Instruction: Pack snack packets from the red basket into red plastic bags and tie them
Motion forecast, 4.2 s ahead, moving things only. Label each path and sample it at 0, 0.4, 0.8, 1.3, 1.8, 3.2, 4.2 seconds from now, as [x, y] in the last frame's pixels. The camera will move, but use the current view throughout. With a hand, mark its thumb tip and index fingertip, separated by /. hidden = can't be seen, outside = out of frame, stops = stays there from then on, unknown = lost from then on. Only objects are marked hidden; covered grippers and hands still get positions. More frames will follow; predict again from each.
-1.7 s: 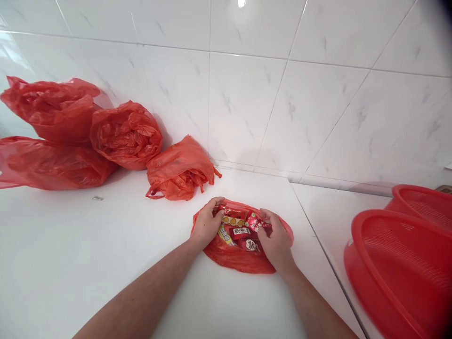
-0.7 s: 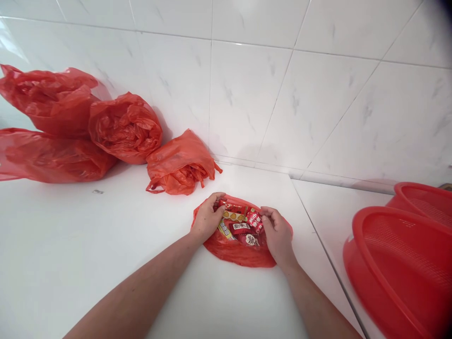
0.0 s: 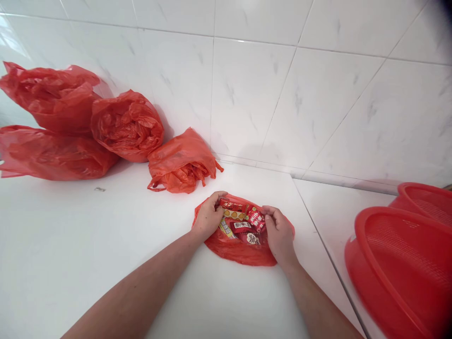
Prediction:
right hand: [268, 215]/[263, 210] [265, 215]/[263, 209] [256, 220]/[254, 207] [251, 225]/[250, 208] [258, 218]/[257, 207] [261, 222]/[264, 210] [262, 218]/[266, 203]

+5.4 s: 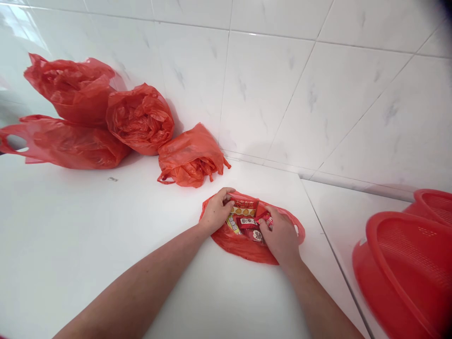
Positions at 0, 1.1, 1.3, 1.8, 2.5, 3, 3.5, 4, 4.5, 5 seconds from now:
right hand: [265, 219]/[265, 207] [264, 217]/[264, 209] [264, 217]/[264, 209] [264, 217]/[264, 210] [264, 217]/[264, 209] [264, 217]/[264, 209] [265, 217]/[264, 210] [267, 216]/[263, 209] [267, 216]/[264, 206] [254, 228]/[248, 213]

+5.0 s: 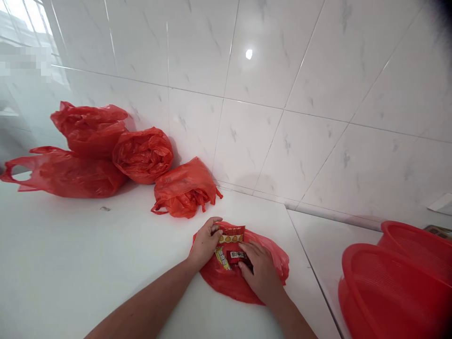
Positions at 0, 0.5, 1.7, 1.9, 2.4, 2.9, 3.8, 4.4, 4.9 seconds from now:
dark red packet with rectangular white label: [237, 255] [238, 251] [244, 250] [245, 250] [243, 249] [240, 256] [239, 252] [238, 252] [234, 245]
left hand: [223, 230]/[223, 222] [222, 231]/[224, 223] [222, 233]/[226, 223] [222, 234]/[226, 223] [222, 235]/[226, 224] [222, 235]/[226, 223] [227, 240]/[229, 224] [228, 244]/[231, 226] [225, 237]/[226, 223]
right hand: [244, 262]/[238, 246] [246, 255]/[241, 247] [251, 251]/[247, 247] [252, 250]/[249, 249] [251, 250]/[248, 254] [249, 254]/[242, 250] [248, 253]/[244, 249] [250, 252]/[245, 248] [239, 272]/[236, 267]

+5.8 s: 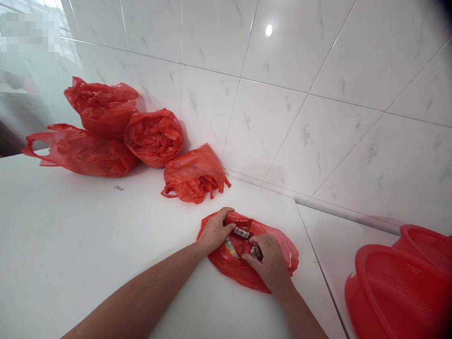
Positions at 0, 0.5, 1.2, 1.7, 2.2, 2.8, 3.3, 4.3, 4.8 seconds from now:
dark red packet with round white label: [255, 252] [253, 250] [250, 251] [247, 245] [245, 242] [245, 241] stops
right hand: [245, 253]/[250, 248] [245, 251]/[250, 247] [250, 251]/[252, 251] [251, 244]/[250, 245] [255, 244]/[253, 242] [255, 244]/[252, 246] [253, 244]/[252, 243] [246, 253]/[241, 258] [252, 254]/[247, 256]

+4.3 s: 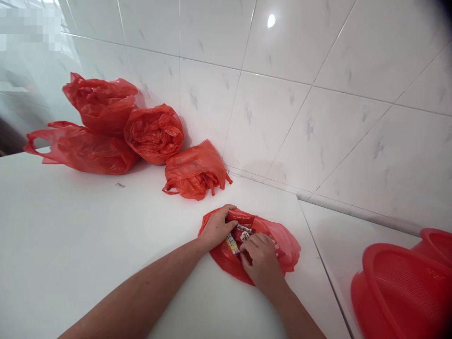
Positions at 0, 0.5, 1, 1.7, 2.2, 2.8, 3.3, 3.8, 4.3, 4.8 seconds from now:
yellow and white snack packet: [232, 244] [235, 242] [237, 243] [237, 242] [237, 243] [236, 241] stops
right hand: [247, 249]/[243, 254] [253, 250]/[249, 252] [254, 247]/[251, 251] [242, 250]/[248, 250] [242, 251]/[243, 241] [248, 249]/[244, 249] [254, 243]/[248, 243] [254, 243]/[246, 242] [249, 243]/[247, 241] [247, 244]/[245, 238]

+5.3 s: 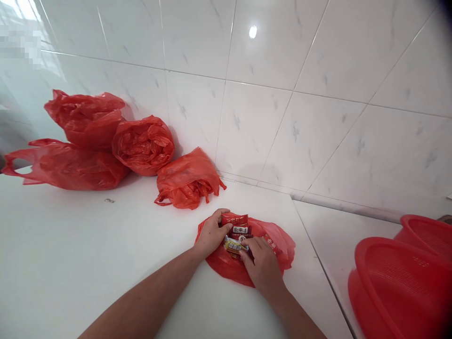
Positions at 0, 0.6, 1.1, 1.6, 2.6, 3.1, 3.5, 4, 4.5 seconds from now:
left hand: [231, 225]/[231, 212] [229, 224]/[230, 213] [230, 227]/[232, 215] [225, 222]/[229, 212] [225, 226]/[236, 215] [229, 228]/[240, 220] [231, 229]/[238, 220] [224, 223]/[234, 218] [225, 224]/[234, 220]
right hand: [246, 250]/[242, 248] [250, 247]/[245, 252] [248, 250]/[243, 250] [258, 245]/[256, 233] [253, 246]/[245, 236] [256, 244]/[251, 231] [260, 241]/[260, 222] [236, 263]/[235, 249] [236, 259]/[236, 251]

